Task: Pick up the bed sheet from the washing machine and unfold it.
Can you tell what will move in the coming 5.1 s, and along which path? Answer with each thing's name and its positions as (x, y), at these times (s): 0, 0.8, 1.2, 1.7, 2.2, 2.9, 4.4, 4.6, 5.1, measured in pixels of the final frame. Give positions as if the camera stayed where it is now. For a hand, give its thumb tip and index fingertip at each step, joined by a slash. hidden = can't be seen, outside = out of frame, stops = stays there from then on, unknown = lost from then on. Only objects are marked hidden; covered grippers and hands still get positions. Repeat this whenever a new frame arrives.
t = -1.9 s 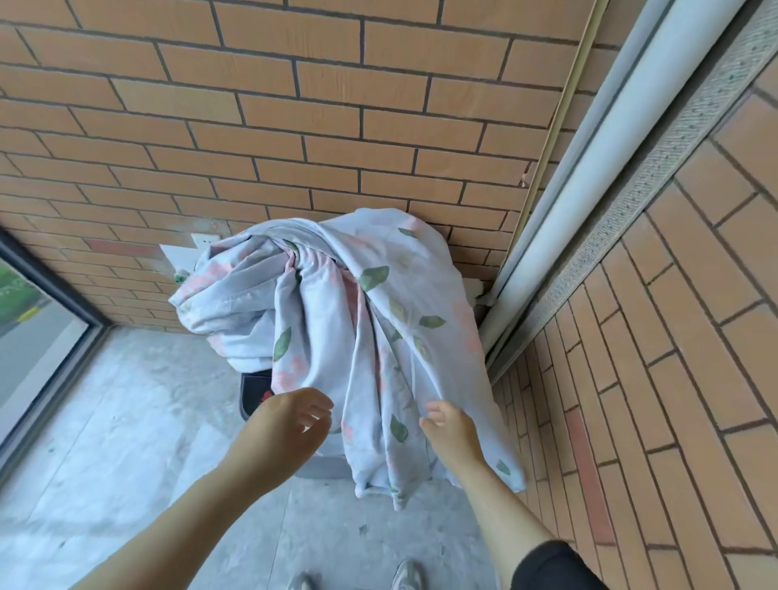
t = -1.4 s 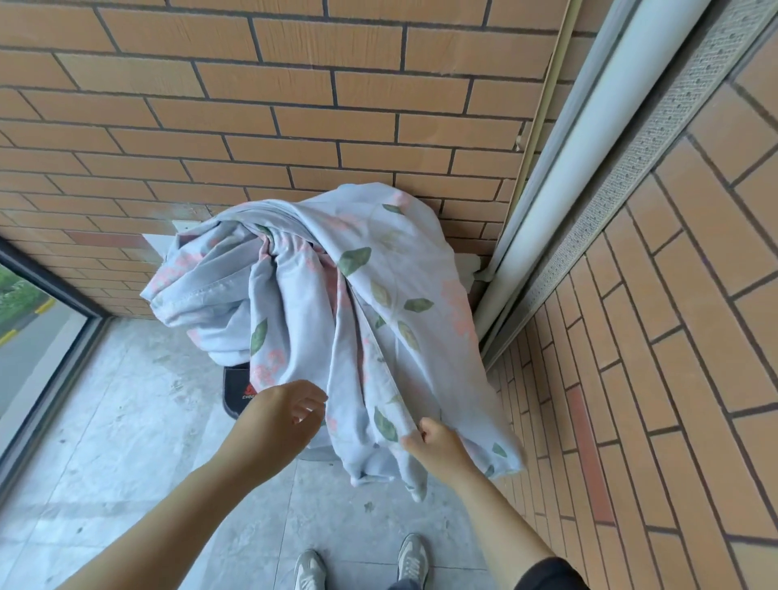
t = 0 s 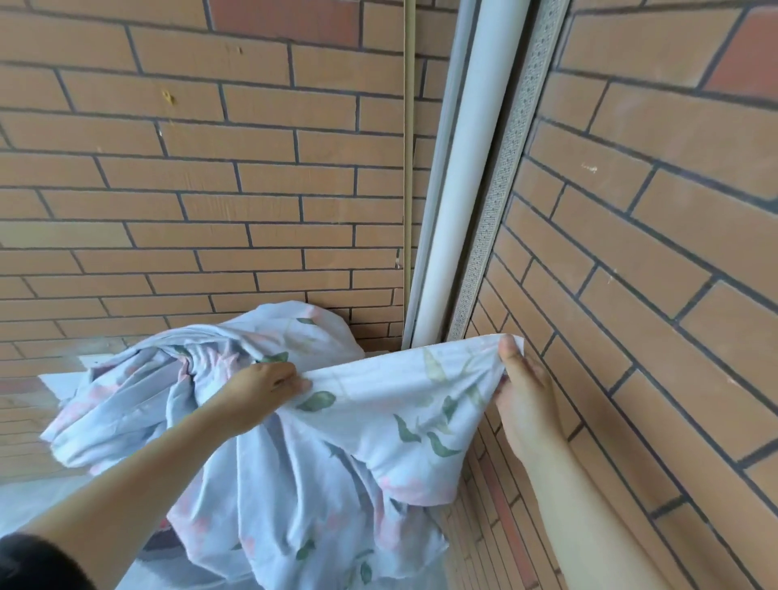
pale blue floral bed sheet: (298, 438) (282, 287) (288, 242) (307, 227) (307, 177) (261, 227) hidden hidden hidden
left hand: (308, 373)/(281, 393) outside outside outside/(72, 15) outside outside unknown
right hand: (500, 329)/(476, 355) outside/(514, 43) outside outside outside outside unknown

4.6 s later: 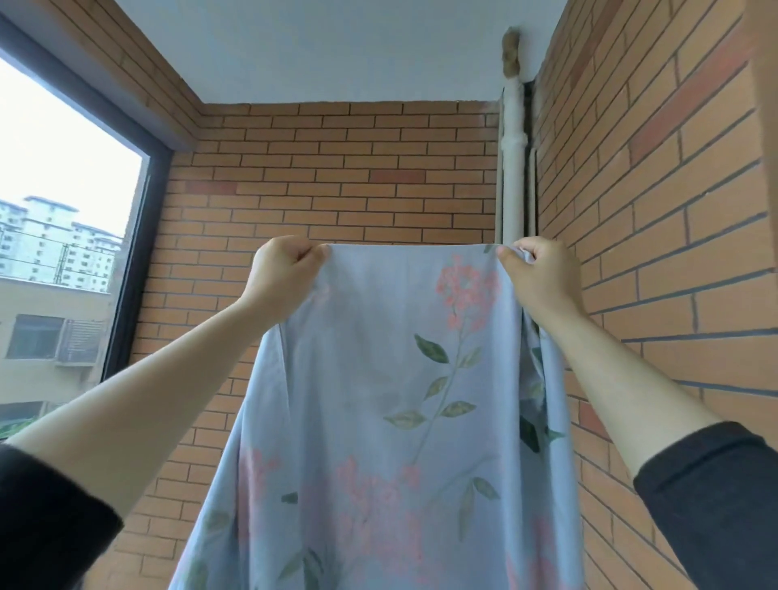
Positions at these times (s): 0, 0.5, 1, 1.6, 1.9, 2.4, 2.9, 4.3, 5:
pale blue floral bed sheet: (395, 432) (380, 415) (384, 430) (381, 532) (391, 558) (396, 549) (366, 460) (378, 572) (364, 508)
left hand: (321, 245)/(302, 272) (322, 251)/(301, 272) (323, 288)/(304, 310) (378, 382)/(351, 404) (349, 442)/(338, 454) (314, 513)/(292, 534) (294, 296)/(274, 317) (353, 509)/(327, 524) (295, 339)/(279, 349)
right hand: (504, 246)/(515, 273) (498, 256)/(512, 281) (487, 299)/(497, 312) (385, 411)/(385, 416) (395, 384)/(412, 408) (429, 359)/(445, 382) (474, 312)/(488, 338) (423, 397)/(420, 407) (479, 376)/(488, 393)

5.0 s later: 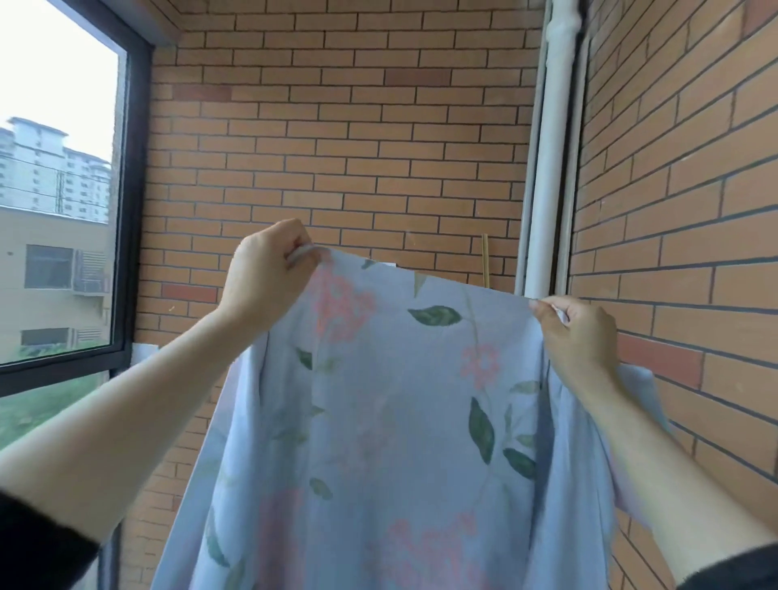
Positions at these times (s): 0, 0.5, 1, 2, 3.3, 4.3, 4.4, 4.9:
pale blue floral bed sheet: (401, 438) (404, 457) (422, 484) (425, 560) (368, 448) outside outside outside
left hand: (317, 253)/(298, 264) (326, 288)/(304, 299) (363, 330)/(369, 338) (381, 472)/(348, 497) (301, 270)/(296, 286) (367, 503)/(372, 513) (362, 497)/(368, 506) (364, 532)/(337, 557)
right hand: (534, 299)/(540, 319) (522, 326)/(523, 342) (510, 363)/(507, 345) (451, 391)/(454, 410) (515, 260)/(517, 276) (384, 520)/(379, 503) (374, 523)/(372, 534) (408, 500)/(417, 536)

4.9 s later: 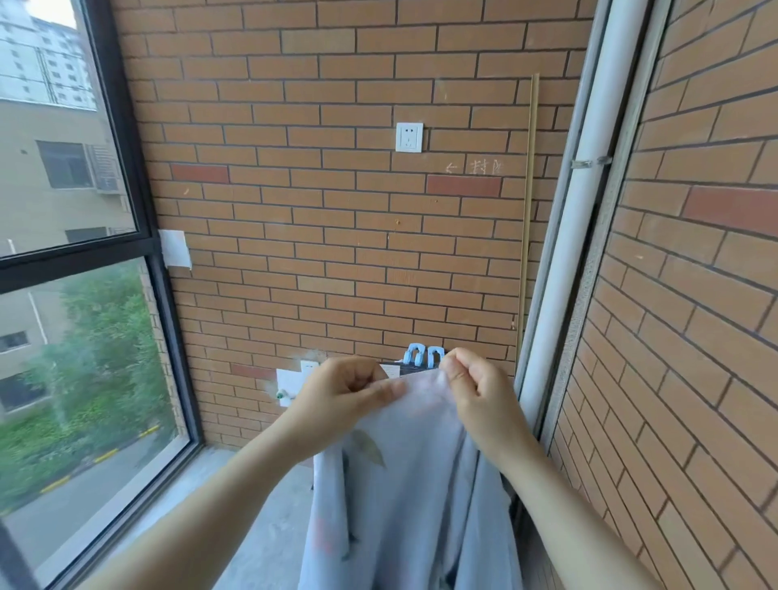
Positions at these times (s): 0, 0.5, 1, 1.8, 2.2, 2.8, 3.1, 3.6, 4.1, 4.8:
pale blue floral bed sheet: (413, 493) (421, 481) (413, 340) (453, 395) (434, 501) (415, 534) (445, 519) (398, 465) (408, 409) (392, 490)
left hand: (403, 383)/(378, 404) (341, 389)/(307, 408) (342, 148)/(307, 163) (404, 257)/(397, 266) (447, 391)/(452, 398) (422, 426)/(405, 439) (392, 448)/(358, 452) (342, 338)/(286, 351) (328, 261)/(299, 277) (401, 365)/(401, 369)
right hand: (449, 356)/(458, 387) (517, 310)/(554, 340) (547, 138)/(589, 178) (582, 279)/(579, 280) (498, 391)/(479, 383) (452, 419)/(451, 444) (526, 357)/(521, 374) (577, 306)/(569, 319) (585, 242)/(570, 254) (505, 404)/(501, 389)

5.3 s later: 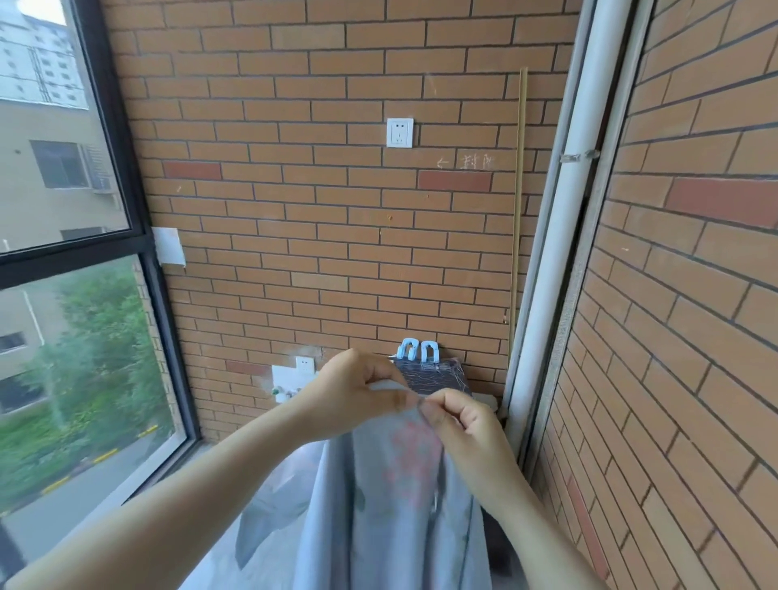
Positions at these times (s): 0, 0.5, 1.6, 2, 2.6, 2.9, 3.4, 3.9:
pale blue floral bed sheet: (377, 511) (412, 449) (394, 261) (390, 289) (376, 403) (379, 476) (439, 574) (432, 588)
left hand: (418, 397)/(405, 402) (322, 386)/(282, 384) (207, 77)/(220, 76) (230, 135)/(241, 143) (303, 259)/(305, 285) (359, 329)/(368, 347) (444, 478)/(458, 465) (426, 483)/(419, 505)
right hand: (422, 401)/(421, 424) (510, 285)/(507, 303) (535, 47)/(540, 67) (518, 135)/(524, 152) (493, 233)/(478, 220) (479, 276)/(462, 263) (467, 390)/(446, 369) (475, 428)/(465, 392)

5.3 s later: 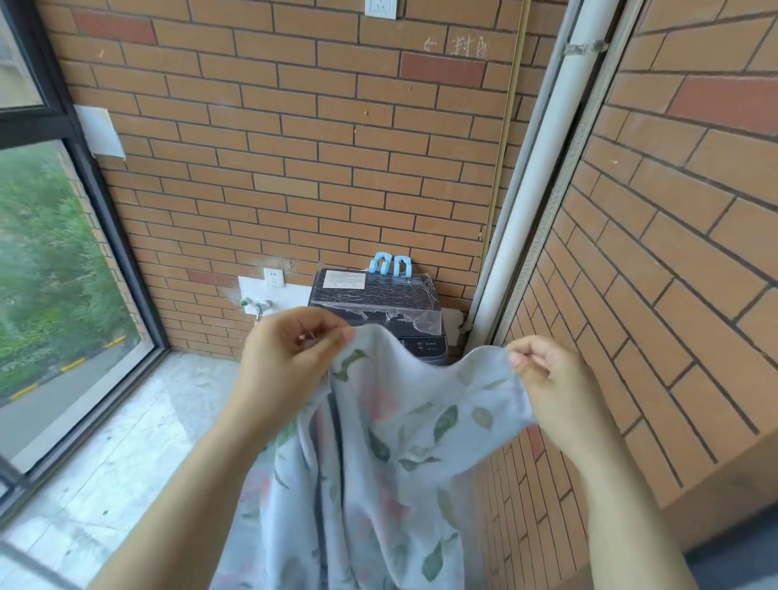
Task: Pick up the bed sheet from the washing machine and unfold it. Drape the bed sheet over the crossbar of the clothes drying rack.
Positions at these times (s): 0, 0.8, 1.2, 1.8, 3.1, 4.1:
pale blue floral bed sheet: (365, 462) (385, 487) (367, 434) (250, 371) hidden hidden
left hand: (349, 329)/(352, 337) (371, 408)/(343, 430) (240, 289)/(214, 319) (32, 217)/(33, 258) unknown
right hand: (514, 352)/(499, 360) (496, 309)/(485, 331) (480, 404)/(490, 359) (392, 223)/(367, 223) unknown

